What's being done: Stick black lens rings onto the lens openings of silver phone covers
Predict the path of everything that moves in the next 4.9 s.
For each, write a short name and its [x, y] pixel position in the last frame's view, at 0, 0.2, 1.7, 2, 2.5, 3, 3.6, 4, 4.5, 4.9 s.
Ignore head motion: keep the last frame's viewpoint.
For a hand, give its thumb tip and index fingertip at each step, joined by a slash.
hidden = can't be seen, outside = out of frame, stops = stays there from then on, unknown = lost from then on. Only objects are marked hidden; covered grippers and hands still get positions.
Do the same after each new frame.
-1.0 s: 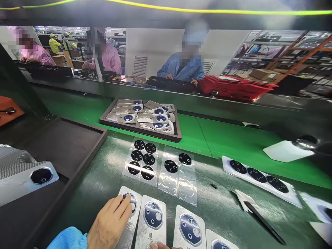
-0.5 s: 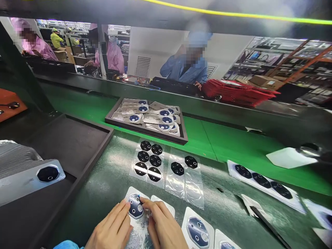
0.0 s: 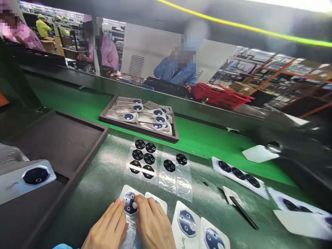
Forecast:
right hand: [143, 209]/[131, 197] [156, 228]/[145, 213] [218, 224]/[216, 223] [222, 227]/[221, 231] outside [202, 221]/[201, 222] [179, 203]/[177, 191] [206, 246]/[198, 240] [187, 214]/[186, 209] [185, 212]/[187, 212]

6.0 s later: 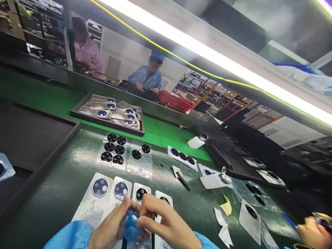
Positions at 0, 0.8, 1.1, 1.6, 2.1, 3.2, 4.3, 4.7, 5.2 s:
blue protective films: [132, 227] [123, 230] [123, 233] [115, 236] [96, 230] [78, 240] [117, 238] [128, 220] [144, 166]
left hand: [131, 200]/[144, 219] [117, 225]/[129, 220] [119, 226]/[129, 220] [122, 215]/[126, 222] [94, 225]/[109, 218] [103, 233]/[115, 218] outside/[136, 202] [117, 216]/[121, 203] [98, 179]/[103, 184]
right hand: [137, 218]/[148, 228] [126, 182]/[122, 184] [127, 183]/[122, 187] [120, 221]/[120, 224] [107, 182]/[104, 181] [85, 233]/[84, 235] unknown

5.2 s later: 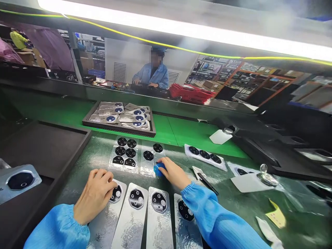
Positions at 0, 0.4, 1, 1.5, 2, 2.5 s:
right hand: [160, 168]/[156, 165] [162, 170]/[156, 165] [125, 194]/[119, 190] [128, 193]/[118, 189] [132, 190]/[120, 188] [126, 217]/[120, 212]

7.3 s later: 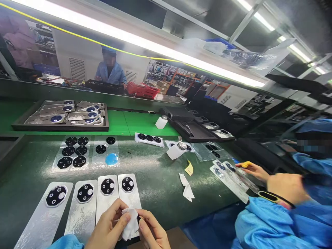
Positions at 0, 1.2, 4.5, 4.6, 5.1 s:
white wiping cloth: [130, 223] hidden [136, 172] [137, 174] [129, 182]
left hand: [133, 211]/[131, 221] [126, 226]/[128, 224] [128, 219]/[128, 207] [130, 219]/[129, 208] [131, 218]/[131, 208]
right hand: [141, 220]/[132, 213] [192, 143]/[189, 148] [140, 174]/[137, 172] [141, 176]/[137, 175] [137, 183]/[130, 181]

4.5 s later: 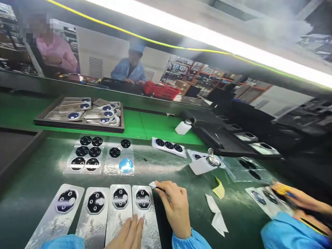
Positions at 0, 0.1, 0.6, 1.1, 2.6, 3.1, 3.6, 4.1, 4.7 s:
white wiping cloth: [153, 185] [155, 188] [144, 196] [143, 196] [143, 194] [142, 195] [143, 195] [150, 195] [148, 199]
left hand: [142, 243]/[143, 225] [144, 242]/[143, 227] [145, 241]/[145, 227] [147, 245]/[145, 228] outside/[145, 229] outside/[145, 229] [145, 248]/[145, 229] [145, 246]/[146, 228] [147, 248]/[146, 228]
right hand: [158, 188]/[154, 185] [160, 191]/[155, 188] [155, 200]/[146, 195] [153, 202]/[145, 196] [153, 199]/[145, 194] [153, 197]/[145, 193] [152, 196]/[145, 192] [160, 195]/[151, 191] [159, 204]/[150, 197]

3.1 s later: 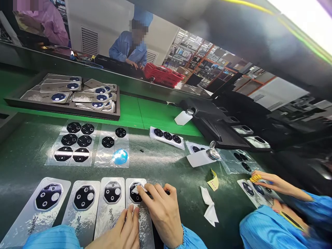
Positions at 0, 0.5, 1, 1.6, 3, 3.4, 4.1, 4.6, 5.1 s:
white wiping cloth: [135, 190] [136, 190] [144, 190] [142, 195] [136, 198] [113, 197] stops
left hand: [135, 243]/[136, 223] [135, 243]/[136, 223] [135, 242]/[137, 222] [138, 243]/[138, 222] outside/[135, 227] [110, 244]/[119, 221] [117, 246]/[124, 223] [118, 248]/[124, 226] [115, 246]/[124, 221]
right hand: [147, 193]/[139, 188] [146, 192]/[138, 186] [155, 192]/[145, 186] [153, 202]/[144, 192] [147, 203]/[137, 195] [124, 202]/[117, 194] stops

